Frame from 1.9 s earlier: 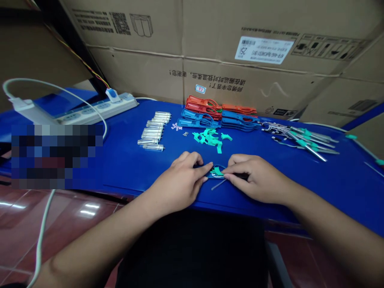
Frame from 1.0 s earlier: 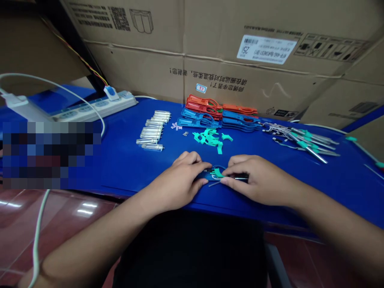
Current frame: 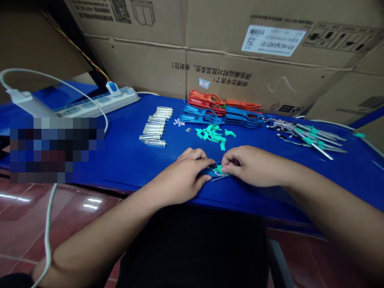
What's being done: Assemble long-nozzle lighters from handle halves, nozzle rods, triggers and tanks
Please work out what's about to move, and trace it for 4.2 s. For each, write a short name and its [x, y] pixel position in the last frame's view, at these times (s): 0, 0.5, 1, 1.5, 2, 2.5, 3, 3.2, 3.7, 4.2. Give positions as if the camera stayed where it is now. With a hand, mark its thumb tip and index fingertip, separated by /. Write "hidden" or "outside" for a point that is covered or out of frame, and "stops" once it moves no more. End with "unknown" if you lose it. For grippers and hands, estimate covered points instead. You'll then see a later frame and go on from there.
left hand: [209, 176]/[218, 165] [209, 176]/[218, 164] [209, 176]/[220, 165] [209, 176]/[217, 162] [211, 179]/[216, 169] [210, 179]/[217, 170] [211, 179]/[219, 169] [211, 179]/[219, 170] [210, 179]/[220, 174] [208, 179]/[219, 178]
right hand: [222, 170]/[226, 175] [231, 174]/[230, 179] [232, 176]/[228, 178] [227, 173]/[227, 178] [220, 170]/[229, 175] [225, 171]/[226, 178] [234, 174]/[228, 177] [234, 174]/[228, 178] [241, 172]/[234, 175] [237, 178]/[231, 182]

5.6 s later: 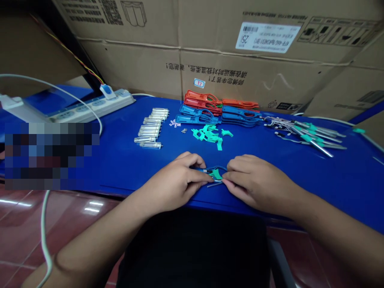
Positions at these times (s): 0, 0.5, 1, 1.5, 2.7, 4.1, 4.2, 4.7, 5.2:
left hand: [206, 182]/[218, 183] [204, 182]/[216, 183] [205, 181]/[216, 184] [206, 182]/[217, 183] [207, 181]/[218, 182] [206, 181]/[217, 175] stops
right hand: [228, 182]/[225, 183] [225, 183]/[227, 187] [216, 178]/[224, 183] [218, 177]/[213, 174] [220, 175]/[215, 176] [219, 179]/[215, 173] [221, 179]/[216, 169] [222, 174]/[218, 170] [226, 177]/[219, 170]

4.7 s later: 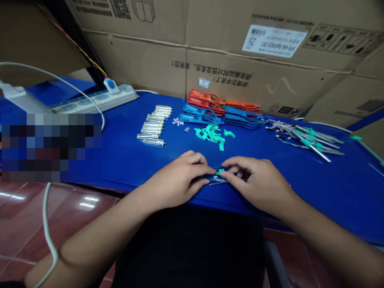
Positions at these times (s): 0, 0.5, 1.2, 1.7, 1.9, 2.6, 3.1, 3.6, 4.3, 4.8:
left hand: [208, 180]/[220, 174] [208, 181]/[218, 175] [207, 182]/[218, 175] [209, 182]/[217, 174] [209, 182]/[217, 174] [208, 182]/[216, 175] [209, 182]/[216, 176] [208, 182]/[218, 182] [206, 181]/[215, 170] [206, 181]/[217, 171]
right hand: [224, 173]/[220, 170] [227, 177]/[221, 170] [232, 179]/[220, 181] [232, 179]/[219, 181] [230, 178]/[224, 179] [230, 178]/[225, 183] [229, 181]/[224, 185] [229, 183]/[226, 187] [226, 181]/[224, 190] [218, 180]/[222, 185]

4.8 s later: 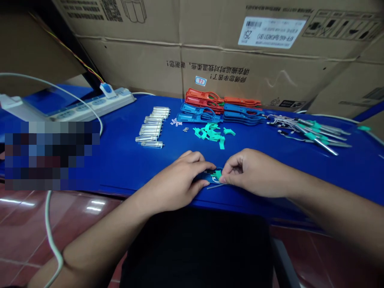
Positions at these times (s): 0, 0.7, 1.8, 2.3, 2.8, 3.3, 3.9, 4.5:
left hand: [206, 181]/[218, 171] [206, 183]/[219, 185] [208, 183]/[219, 185] [208, 183]/[218, 184] [209, 183]/[217, 174] [207, 182]/[215, 173] [208, 183]/[214, 167] [207, 182]/[213, 168]
right hand: [219, 180]/[223, 185] [227, 180]/[228, 187] [226, 181]/[230, 187] [224, 181]/[224, 188] [222, 180]/[229, 182] [217, 182]/[226, 182] [217, 177]/[222, 180] [220, 173]/[221, 164]

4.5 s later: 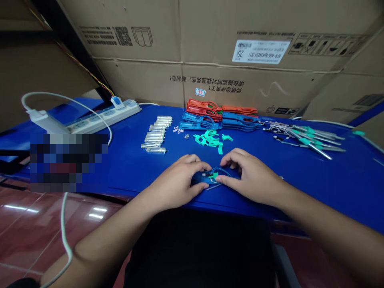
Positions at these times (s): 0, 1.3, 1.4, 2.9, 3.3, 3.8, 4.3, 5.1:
blue lighter handle half: [207, 178] [213, 191] [213, 190] [204, 173] [203, 174] [203, 173] [204, 175] [209, 173]
metal nozzle rod with green collar and wires: hidden hidden hidden hidden hidden hidden [252, 176] [236, 177]
green plastic trigger: [215, 176] [217, 191] [217, 190] [211, 172] stops
left hand: [206, 185]/[212, 172] [208, 196]/[210, 190] [208, 196]/[210, 190] [204, 176]/[211, 169] [203, 178]/[212, 167] [204, 177]/[211, 166] [206, 181]/[210, 166] [206, 179]/[214, 168]
right hand: [218, 177]/[219, 168] [224, 195]/[215, 186] [224, 194]/[215, 187] [217, 174]/[215, 178] [215, 174]/[217, 180] [219, 173]/[217, 177] [259, 181]/[251, 170] [236, 171]/[228, 175]

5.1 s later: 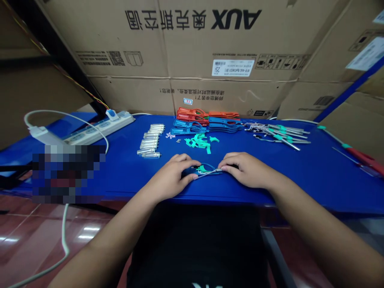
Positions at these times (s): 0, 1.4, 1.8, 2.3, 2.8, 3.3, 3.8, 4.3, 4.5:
blue lighter handle half: [199, 171] [203, 172] [203, 172] [200, 167] [189, 164] stops
metal nozzle rod with green collar and wires: [221, 171] [221, 172] [220, 173] [221, 168] [233, 165] stops
clear lighter fuel tank: [151, 155] [151, 155] [151, 155] [151, 155] [151, 155] [151, 155] [163, 157] stops
left hand: [196, 175]/[203, 166] [197, 176]/[208, 171] [197, 174]/[208, 170] [196, 167]/[206, 153] [174, 67]/[180, 76] [152, 148]/[155, 148] [167, 126]/[167, 125] [176, 131]/[170, 130] [181, 135]/[179, 126]
right hand: [221, 167]/[216, 171] [224, 171]/[220, 174] [227, 172]/[226, 177] [224, 168]/[220, 171] [220, 124]/[218, 126] [206, 138]/[204, 141] [212, 138]/[209, 141] stops

